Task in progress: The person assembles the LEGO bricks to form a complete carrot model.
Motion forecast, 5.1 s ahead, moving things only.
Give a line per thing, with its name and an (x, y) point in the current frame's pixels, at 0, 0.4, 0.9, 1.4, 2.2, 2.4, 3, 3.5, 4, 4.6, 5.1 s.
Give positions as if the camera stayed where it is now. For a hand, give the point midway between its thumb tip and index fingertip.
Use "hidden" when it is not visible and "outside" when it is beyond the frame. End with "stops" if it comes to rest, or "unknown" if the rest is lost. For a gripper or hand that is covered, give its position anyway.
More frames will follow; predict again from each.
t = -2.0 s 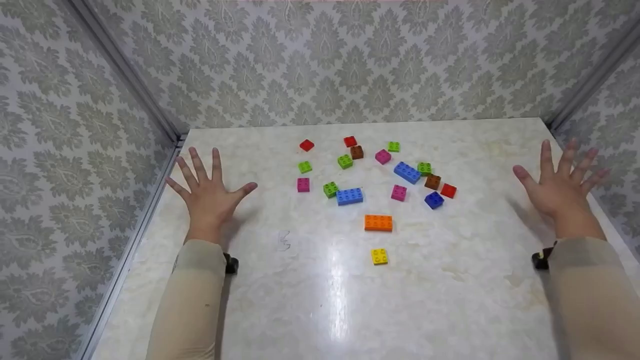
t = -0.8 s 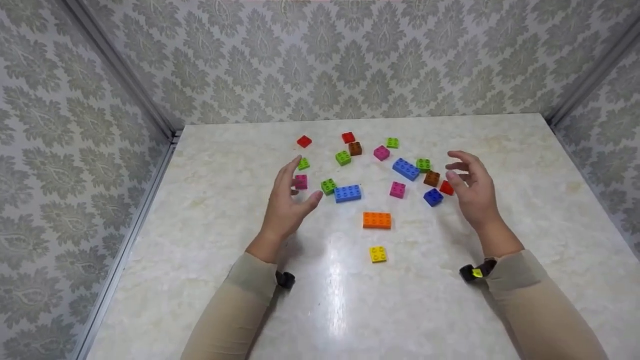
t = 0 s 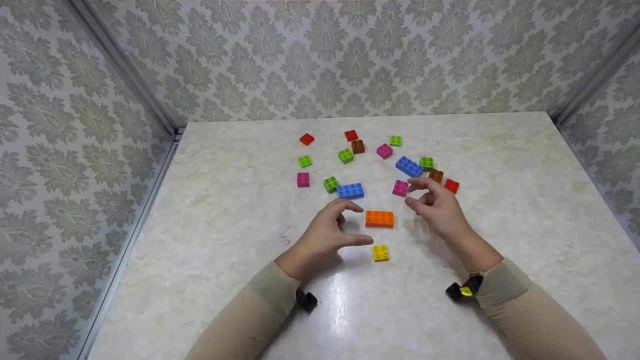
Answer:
long orange brick: (379, 219) (379, 219) (381, 217) (386, 218) (385, 237) (383, 242) (380, 246) stops
left hand: (360, 222) (373, 248) (372, 249) (371, 249) (370, 241) (370, 244) (370, 248) (371, 250) stops
right hand: (401, 188) (385, 211) (383, 218) (390, 220) (388, 236) (386, 241) (382, 246) stops

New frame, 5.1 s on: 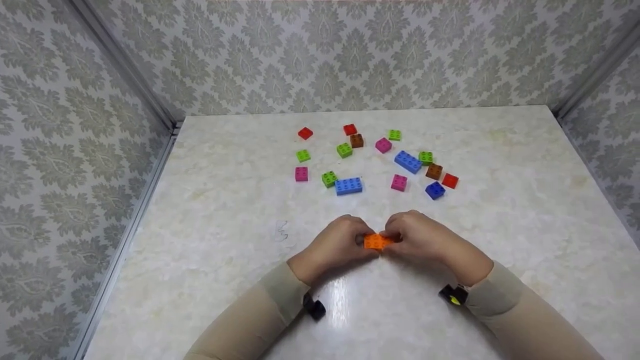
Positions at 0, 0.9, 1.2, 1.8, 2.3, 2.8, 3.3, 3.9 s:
long light blue brick: (348, 186) (348, 186) (348, 186) (348, 187) (349, 192) (353, 202) (359, 215) (364, 224)
left hand: (372, 245) (366, 225) (348, 192) (338, 190) (340, 196) (344, 202) (348, 214) (353, 223)
right hand: (378, 244) (376, 242) (375, 240) (375, 238) (374, 234) stops

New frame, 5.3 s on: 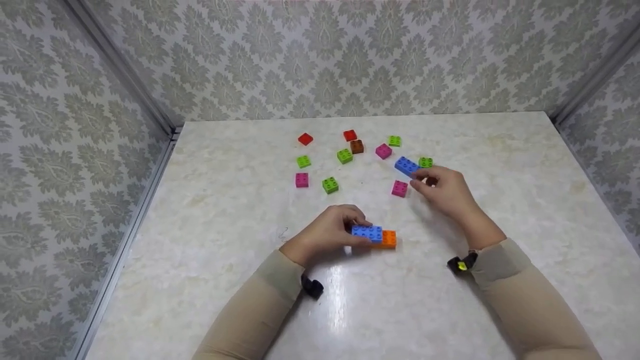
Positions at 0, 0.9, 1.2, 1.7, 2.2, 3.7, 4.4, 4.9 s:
long light blue brick: (407, 167) (406, 166) (408, 165) (409, 174) (407, 199) (395, 232) stops
left hand: (368, 233) (368, 233) (368, 233) (367, 233) (367, 232) (366, 229) (310, 173) (298, 177)
right hand: (404, 178) (401, 165) (402, 163) (403, 172) (400, 197) (379, 232) stops

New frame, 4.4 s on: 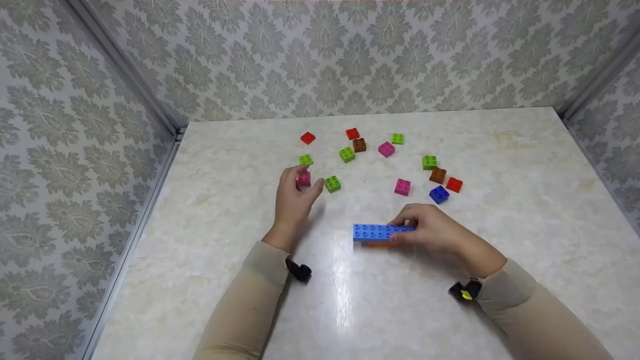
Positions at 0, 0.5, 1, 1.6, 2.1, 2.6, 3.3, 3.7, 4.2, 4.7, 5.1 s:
square pink brick: (304, 179) (304, 179) (306, 181) (320, 181) (345, 200) (355, 215) (359, 223) stops
left hand: (312, 172) (301, 176) (302, 178) (316, 179) (343, 199) (353, 214) (356, 224) stops
right hand: (382, 231) (382, 232) (382, 231) (387, 231) (386, 230) (385, 228) (386, 228) (386, 227) (402, 200) (428, 188) (430, 193)

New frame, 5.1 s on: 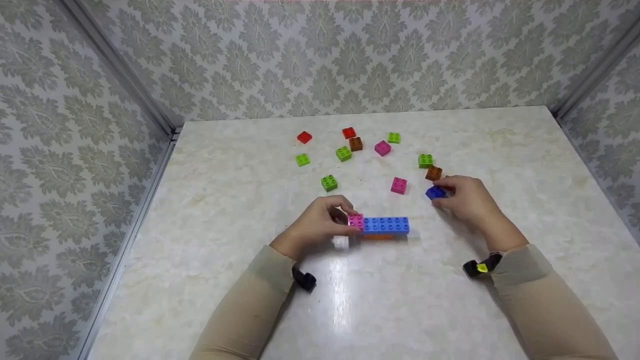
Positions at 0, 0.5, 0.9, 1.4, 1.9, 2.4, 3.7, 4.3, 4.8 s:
square dark blue brick: (435, 193) (430, 192) (414, 205) (404, 218) stops
square lime green brick: (329, 183) (329, 183) (329, 183) (329, 183) (329, 183) (329, 183) (329, 183) (335, 181) (353, 190)
left hand: (352, 222) (352, 222) (351, 222) (351, 222) (351, 222) (352, 222) (322, 179) (329, 181) (348, 190)
right hand: (426, 191) (418, 190) (404, 207) (393, 219) stops

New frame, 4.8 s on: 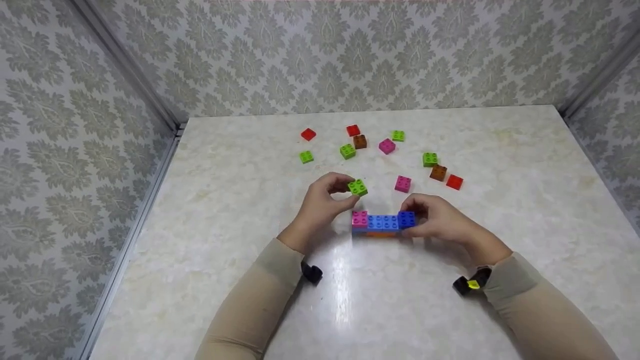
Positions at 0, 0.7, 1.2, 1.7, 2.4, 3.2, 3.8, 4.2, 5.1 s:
square lime green brick: (357, 188) (375, 211) (375, 217) stops
square pink brick: (403, 184) (403, 184) (403, 184) (403, 184) (403, 184) (403, 184) (402, 183) (402, 181) (392, 209)
left hand: (352, 187) (368, 211) (368, 217) stops
right hand: (396, 222) (396, 222) (396, 222) (395, 222) (405, 184) (401, 177) (398, 181) (397, 178) (387, 207)

